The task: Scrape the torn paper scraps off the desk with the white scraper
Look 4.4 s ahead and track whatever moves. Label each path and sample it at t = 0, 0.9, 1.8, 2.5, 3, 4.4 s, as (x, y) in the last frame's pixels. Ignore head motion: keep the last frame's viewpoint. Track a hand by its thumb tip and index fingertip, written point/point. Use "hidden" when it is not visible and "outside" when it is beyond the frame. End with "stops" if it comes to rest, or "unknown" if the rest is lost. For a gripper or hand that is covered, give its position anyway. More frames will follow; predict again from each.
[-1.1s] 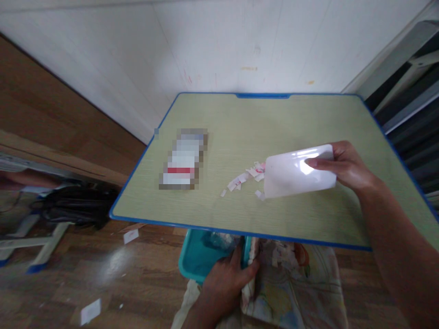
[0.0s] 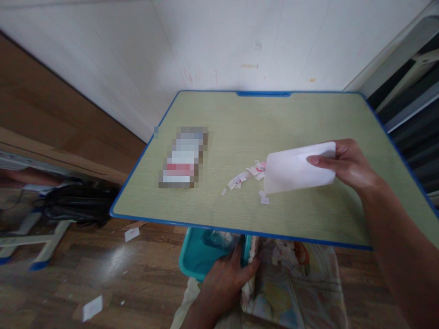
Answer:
white plastic scraper: (300, 167) (307, 175) (307, 195) (312, 191) (301, 159) (259, 187)
right hand: (310, 164)/(312, 163) (314, 168)/(318, 167) (314, 184)/(310, 180) (318, 178)/(317, 174) (311, 155)/(314, 157) (272, 184)/(272, 187)

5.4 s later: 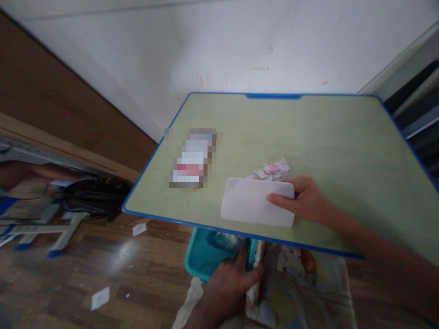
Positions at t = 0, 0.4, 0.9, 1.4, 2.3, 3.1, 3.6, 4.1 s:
white plastic scraper: (258, 202) (252, 213) (287, 168) (295, 171) (307, 199) (287, 174) (281, 181) (322, 178)
torn white and pink paper scraps: (270, 171) (270, 171) (270, 171) (242, 187) stops
right hand: (272, 200)/(288, 209) (267, 211)/(284, 219) (301, 165)/(296, 164) (305, 168)/(307, 172) (314, 187)/(312, 184) (301, 170)/(299, 171) (292, 176)/(291, 178) (329, 170)/(329, 172)

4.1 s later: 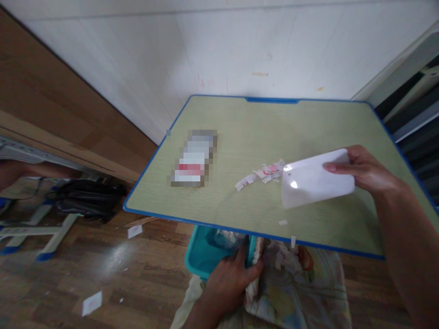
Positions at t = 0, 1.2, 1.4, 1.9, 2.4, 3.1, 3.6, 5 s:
white plastic scraper: (318, 178) (329, 147) (322, 158) (326, 162) (332, 168) (324, 185) (323, 175) (320, 181)
right hand: (324, 170)/(324, 172) (341, 141)/(341, 136) (331, 149)/(331, 147) (334, 153)/(334, 153) (337, 158)/(338, 160) (331, 175)/(329, 175) (333, 166)/(333, 166) (327, 173)/(329, 174)

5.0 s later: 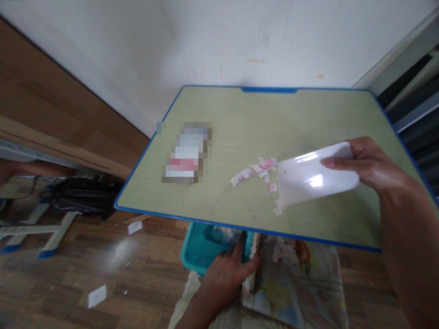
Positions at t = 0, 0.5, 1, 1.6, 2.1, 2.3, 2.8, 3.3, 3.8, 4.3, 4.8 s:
white plastic scraper: (318, 174) (320, 180) (315, 180) (324, 178) (317, 164) (317, 170) (321, 181) (331, 152) (330, 157) (327, 160) (330, 162)
right hand: (326, 166)/(328, 167) (326, 172)/(324, 172) (327, 172)/(324, 170) (334, 167)/(335, 165) (326, 159)/(328, 158) (326, 163)/(331, 164) (329, 173)/(328, 171) (341, 144)/(343, 141) (339, 148)/(340, 150) (336, 152)/(337, 153) (338, 158)/(343, 158)

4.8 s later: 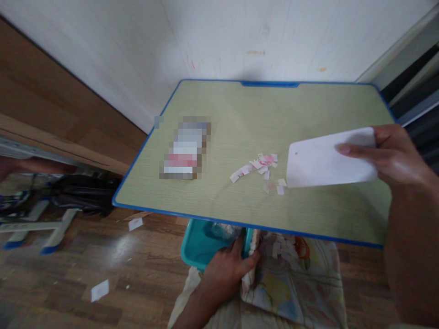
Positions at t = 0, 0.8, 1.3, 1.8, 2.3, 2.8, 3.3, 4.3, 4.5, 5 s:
white plastic scraper: (331, 158) (316, 158) (322, 163) (324, 157) (330, 158) (311, 188) (321, 163) (307, 156) (313, 153) (316, 155)
right hand: (340, 154)/(345, 154) (328, 152)/(330, 153) (331, 155)/(336, 156) (334, 148)/(337, 150) (338, 148)/(341, 150) (321, 177)/(317, 178) (336, 153)/(334, 152) (318, 150)/(317, 149) (324, 145)/(324, 146) (327, 145)/(326, 144)

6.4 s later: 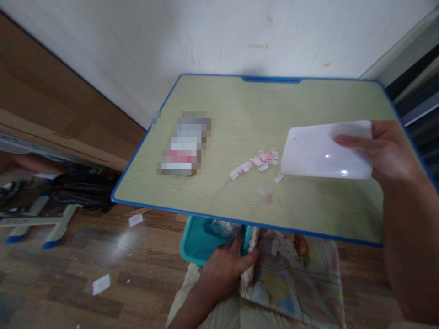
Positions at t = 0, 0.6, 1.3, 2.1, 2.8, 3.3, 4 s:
white plastic scraper: (327, 150) (334, 165) (326, 178) hidden (286, 199) (251, 200) (271, 180)
left hand: (233, 266)/(256, 248) (234, 266)/(256, 248) (234, 265)/(256, 247) (235, 268)/(257, 248) (239, 269)/(258, 247) (242, 270)/(259, 247) (243, 271)/(261, 247)
right hand: (337, 141)/(338, 139) (338, 155)/(342, 157) (333, 167)/(331, 168) unknown

